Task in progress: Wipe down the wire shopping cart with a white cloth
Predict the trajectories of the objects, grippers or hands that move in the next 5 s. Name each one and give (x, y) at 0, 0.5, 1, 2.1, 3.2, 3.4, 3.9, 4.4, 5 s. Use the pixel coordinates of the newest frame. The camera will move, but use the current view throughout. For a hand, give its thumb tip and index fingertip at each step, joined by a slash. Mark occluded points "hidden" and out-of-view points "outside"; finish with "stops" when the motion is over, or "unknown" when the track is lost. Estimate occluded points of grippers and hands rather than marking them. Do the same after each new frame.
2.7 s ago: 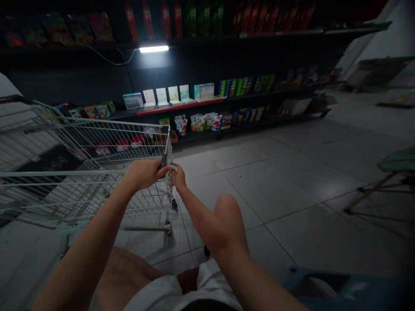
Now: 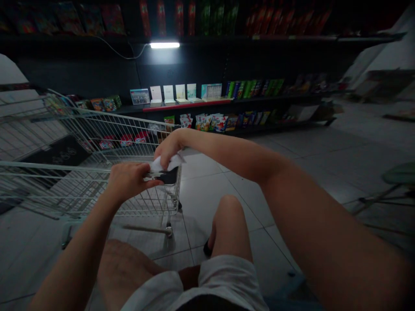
wire shopping cart: (94, 166) (98, 165) (105, 160) (123, 145) (124, 147) (125, 147) (127, 146) stops
white cloth: (165, 163) (162, 165) (140, 170) (163, 145) (175, 182) (193, 153) (183, 166) (194, 161) (184, 184)
left hand: (162, 181)/(144, 178) (157, 180)/(140, 181) (133, 185)/(120, 183) (150, 171)/(141, 171) stops
right hand: (157, 154)/(159, 152) (165, 171)/(166, 171) (147, 171)/(143, 168) (167, 152)/(165, 143) (178, 185)/(173, 180) (191, 161)/(190, 153) (184, 169)/(181, 162) (195, 165)/(191, 161) (182, 181)/(182, 178)

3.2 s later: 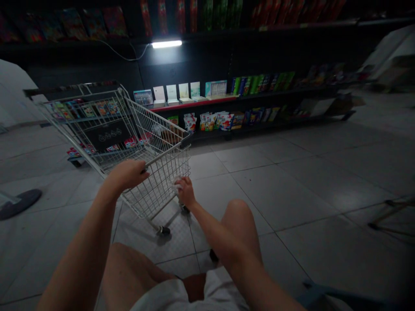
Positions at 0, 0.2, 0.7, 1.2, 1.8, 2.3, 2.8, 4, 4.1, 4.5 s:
wire shopping cart: (123, 151) (124, 151) (126, 150) (128, 149) (128, 150) (126, 150) (120, 152) (119, 162) (117, 163) (105, 166)
white cloth: (178, 185) (196, 154) (186, 169) (198, 163) (188, 187) (184, 186) hidden (170, 155) (165, 161) (175, 189)
left hand: (147, 173)/(142, 174) (149, 173)/(143, 175) (148, 175)/(143, 176) (149, 177)/(143, 177) (148, 176)/(142, 177) (149, 177)/(144, 177) (147, 178)/(143, 178) (127, 192)/(112, 199) (125, 195)/(111, 195) (156, 187)/(152, 179)
right hand: (182, 188)/(176, 183) (195, 163)/(194, 154) (187, 172)/(184, 164) (198, 167)/(195, 163) (185, 184)/(186, 180) (178, 188)/(184, 180) unknown

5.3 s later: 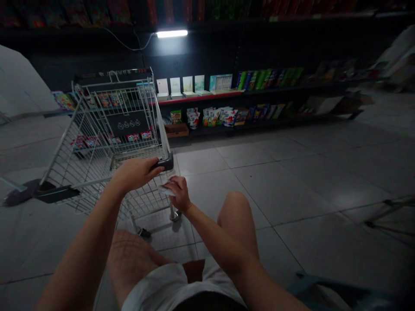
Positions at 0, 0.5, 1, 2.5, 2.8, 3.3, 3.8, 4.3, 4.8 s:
wire shopping cart: (115, 151) (115, 149) (116, 151) (106, 152) (108, 151) (114, 148) (125, 150) (141, 153) (150, 147)
white cloth: (168, 189) (164, 176) (166, 205) (160, 148) (160, 147) (156, 153) (145, 168) (115, 149) (127, 177)
left hand: (162, 168)/(154, 169) (161, 163)/(154, 170) (161, 163)/(154, 170) (157, 175)/(149, 170) (157, 173)/(145, 175) (145, 182)/(132, 185) (115, 196)/(110, 193) (125, 193)/(115, 199) (120, 189)/(108, 195)
right hand: (166, 190)/(162, 184) (167, 183)/(161, 178) (169, 208)/(164, 209) (165, 145)/(158, 151) (164, 142)/(161, 148) (160, 149)/(160, 155) (154, 164)/(144, 167) (130, 150)/(115, 151) unknown

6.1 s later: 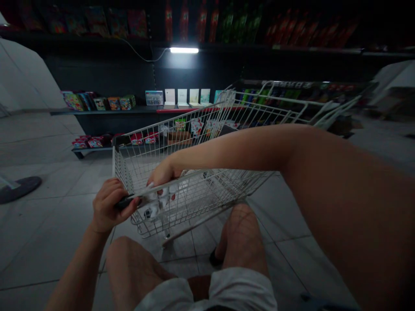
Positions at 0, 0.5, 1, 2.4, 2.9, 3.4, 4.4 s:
wire shopping cart: (207, 164) (204, 160) (208, 157) hidden (203, 152) (206, 150) (195, 149)
white cloth: (156, 200) (179, 183) (162, 185) (171, 202) (188, 137) (195, 165) (180, 185)
right hand: (137, 163)/(160, 167) (185, 184)/(178, 186) (168, 184)/(158, 186) (177, 206)/(174, 206) (191, 156)/(184, 155) (197, 174)/(193, 175) (186, 191)/(182, 191)

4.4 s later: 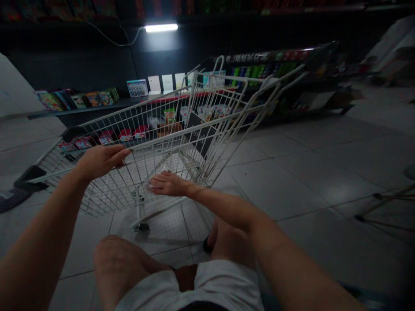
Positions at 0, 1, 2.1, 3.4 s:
wire shopping cart: (159, 145) (142, 158) stops
white cloth: (153, 184) (214, 129) (180, 176) (208, 129)
left hand: (127, 154)/(120, 164) (112, 168)/(104, 173) (109, 162)/(105, 172) (170, 136)/(161, 144)
right hand: (159, 190)/(156, 190) (212, 134)/(208, 133) (187, 178)/(183, 183) (207, 141)/(202, 130)

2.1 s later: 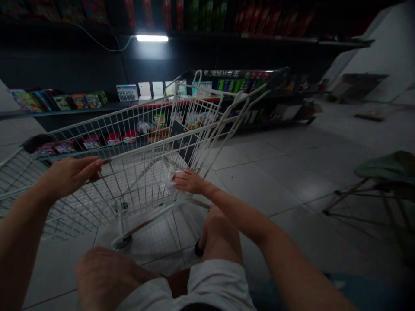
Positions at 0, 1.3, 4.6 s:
wire shopping cart: (136, 160) (137, 159) (67, 162)
white cloth: (174, 179) (200, 135) (153, 111)
left hand: (104, 165)/(98, 176) (165, 140)/(156, 148) (113, 118)/(121, 137)
right hand: (181, 181)/(176, 186) (199, 146)/(194, 135) (169, 94)/(157, 89)

